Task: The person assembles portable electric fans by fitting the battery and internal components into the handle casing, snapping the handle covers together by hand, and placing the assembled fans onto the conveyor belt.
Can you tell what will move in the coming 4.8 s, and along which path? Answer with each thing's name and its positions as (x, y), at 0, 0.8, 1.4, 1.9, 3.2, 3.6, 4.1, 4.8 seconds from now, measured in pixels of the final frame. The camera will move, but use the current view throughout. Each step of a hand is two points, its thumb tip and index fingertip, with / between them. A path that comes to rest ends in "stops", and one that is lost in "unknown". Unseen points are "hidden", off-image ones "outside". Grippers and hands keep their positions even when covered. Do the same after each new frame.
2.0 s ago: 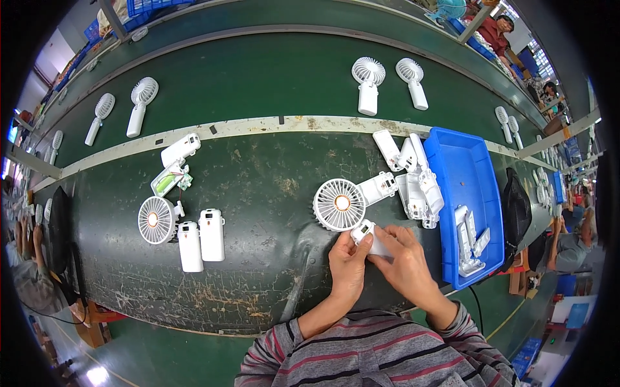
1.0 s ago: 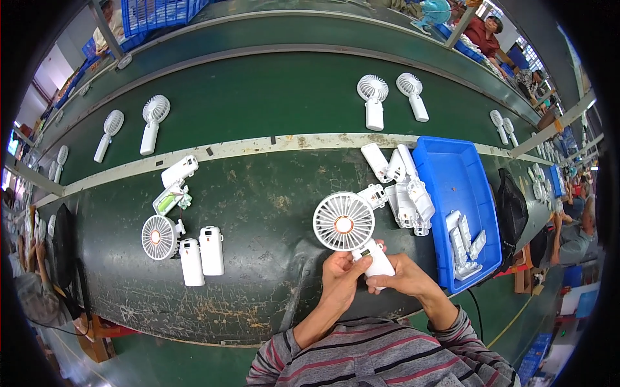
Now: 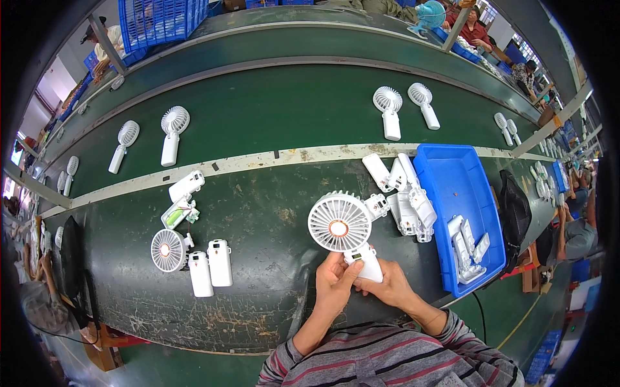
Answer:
white handheld fan: (347, 233) (371, 236) (371, 237) (371, 236) (369, 244) (367, 252) (348, 252) (350, 252)
white handle cover: (366, 264) (351, 256) (347, 255) (307, 251) (299, 258) stops
left hand: (361, 260)/(361, 244) (362, 262)/(345, 236) (363, 259)/(350, 237) (328, 251)/(318, 228) (362, 269)/(363, 259) (368, 280)/(369, 268) (348, 261)/(359, 260) (344, 263)/(353, 262)
right hand: (355, 282)/(356, 274) (376, 239)/(370, 217) (378, 238)/(378, 219) (381, 229)/(375, 216) (383, 228)/(371, 219) (375, 238)/(363, 231) (373, 248)/(379, 228) (360, 276)/(358, 268)

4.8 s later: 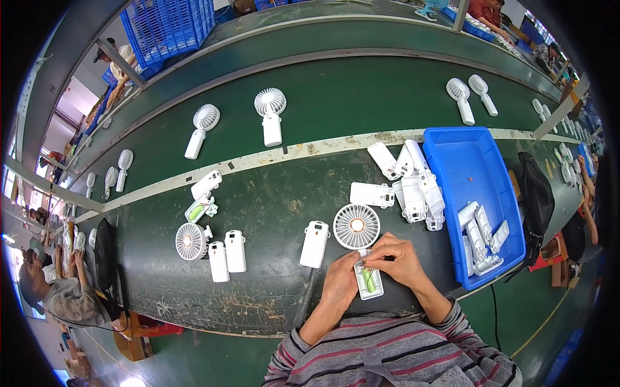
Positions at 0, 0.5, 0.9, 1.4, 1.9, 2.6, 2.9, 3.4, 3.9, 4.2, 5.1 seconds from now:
white handheld fan: (360, 242) (324, 236) (339, 235) (353, 230) (353, 227) (362, 226) (363, 227) (365, 229) (361, 226) (356, 229) (354, 197)
white handle cover: (371, 195) (371, 195) (363, 194) (399, 236) (407, 244) (384, 249) (384, 250) (384, 256) (381, 257) (379, 257) (372, 226)
left hand: (355, 253)/(364, 251) (323, 249)/(337, 242) (333, 249)/(347, 241) (348, 242)/(361, 237) (354, 239)/(363, 231) (371, 237)/(377, 227) (378, 242)/(378, 230) (377, 245)/(378, 231) (375, 248)/(376, 227) (375, 257)/(374, 232) (350, 236)/(344, 214)
right hand: (368, 266)/(366, 258) (369, 225)/(370, 206) (368, 204)/(362, 189) (402, 252)/(413, 228) (411, 259)/(417, 237) (386, 263)/(388, 240) (388, 266)/(389, 241) (385, 269)/(393, 254) (374, 271)/(375, 270) (368, 270)/(374, 259) (361, 240)/(360, 237)

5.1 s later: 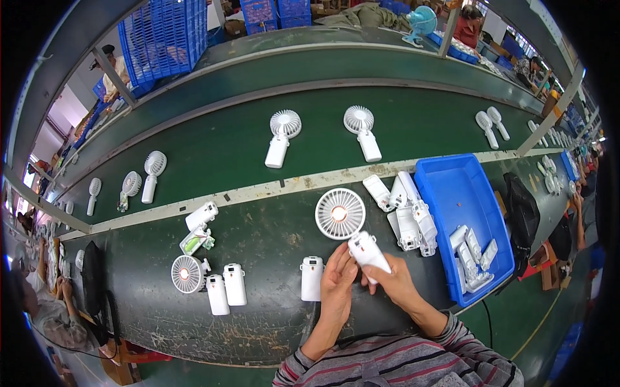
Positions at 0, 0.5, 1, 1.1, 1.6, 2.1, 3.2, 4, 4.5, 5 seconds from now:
white handheld fan: (350, 228) (264, 143) (376, 122) stops
white handle cover: (369, 255) (281, 157) (369, 137) stops
white fan with open handle and green battery: (190, 267) (190, 267) (190, 267) (190, 267) (190, 267) hidden hidden (308, 272) (361, 256) (380, 228)
left hand: (356, 266)/(347, 245) (344, 263)/(339, 247) (343, 265)/(342, 252) (341, 263)/(342, 253) (332, 268)/(333, 263) (320, 268)/(321, 260) (191, 271)/(160, 257) (347, 304)/(348, 304) (380, 305)/(369, 275) (370, 277)/(371, 260)
right hand: (366, 269)/(363, 266) (319, 166)/(320, 157) (260, 199)/(258, 182) (272, 229)/(265, 216) (401, 215)/(408, 194) (368, 260)/(370, 234) (383, 244)/(383, 233) (377, 334)/(368, 273) (396, 300)/(407, 223) (390, 243)/(407, 198)

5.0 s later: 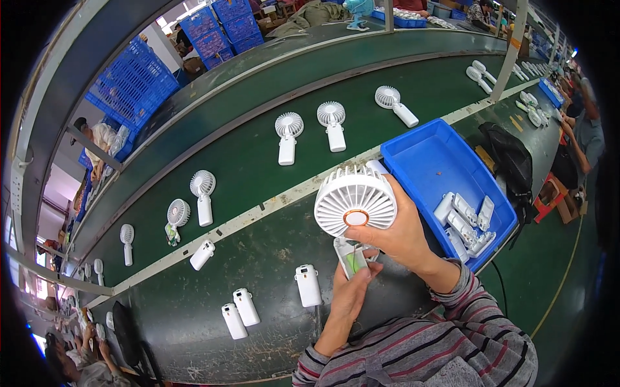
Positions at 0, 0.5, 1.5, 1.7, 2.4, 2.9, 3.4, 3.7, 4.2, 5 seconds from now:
white fan with open handle and green battery: (355, 218) (359, 250) (355, 248) (349, 250) (331, 250) (332, 250) (337, 250) (327, 249) (315, 248) (333, 257)
left hand: (360, 264)/(361, 249) (321, 259)/(327, 255) (352, 264)/(363, 261) (349, 262)/(362, 264) (331, 258)/(345, 257) (333, 257)/(348, 255) (341, 260)/(348, 255) (333, 258)/(338, 255) (323, 255)/(326, 252) (333, 267)/(342, 265)
right hand: (348, 232)/(360, 186) (359, 261)/(367, 215) (348, 243)/(345, 224) (349, 245)/(350, 219) (353, 274)/(344, 255) (353, 261)/(350, 247) (354, 267)/(354, 260) (351, 263)/(350, 258) (341, 253)/(339, 248) (348, 271)/(347, 267)

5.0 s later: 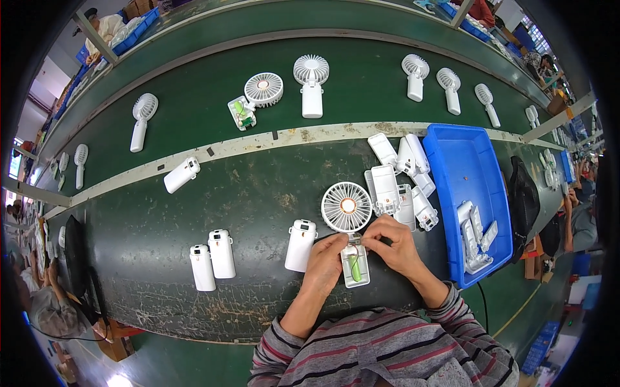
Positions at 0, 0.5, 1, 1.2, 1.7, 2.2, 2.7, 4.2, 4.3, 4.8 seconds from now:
left hand: (344, 235)/(353, 235) (344, 234)/(353, 234) (343, 232)/(353, 234) (344, 232)/(354, 233) (344, 231)/(355, 233) (349, 234)/(358, 237) (353, 237)/(362, 239) (361, 246)/(364, 236) (360, 244)/(364, 235) (347, 232)/(357, 232)

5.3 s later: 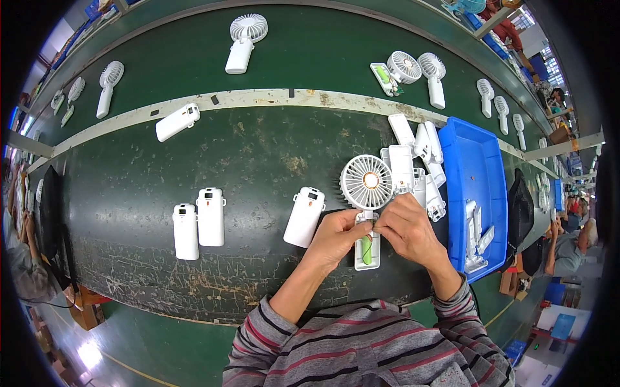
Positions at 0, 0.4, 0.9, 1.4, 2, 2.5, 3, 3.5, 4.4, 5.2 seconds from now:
white handle cover: (304, 218) (304, 218) (304, 218) (304, 218) (304, 218) (289, 214) (366, 211) (384, 294) (390, 294) (386, 261)
white fan with open handle and green battery: (367, 201) (363, 199) (356, 200) (342, 237) (344, 246) (248, 265) (291, 238) (324, 223) (331, 221) (346, 217)
left hand: (369, 220)/(375, 217) (366, 219)/(371, 212) (361, 225)/(365, 217) (353, 263)/(353, 248) (357, 276)/(352, 259) (269, 277)/(272, 261) (309, 255)/(315, 239) (331, 235)/(341, 220) (360, 242)/(352, 226) (340, 233)/(360, 222)
right hand: (380, 228)/(386, 227) (379, 221)/(377, 219) (368, 227)/(372, 226) (364, 252)/(365, 253) (365, 264)/(373, 265) (291, 225)/(290, 199) (375, 222)/(374, 196) (391, 305)/(384, 285) (386, 302)/(391, 281) (383, 268)/(396, 248)

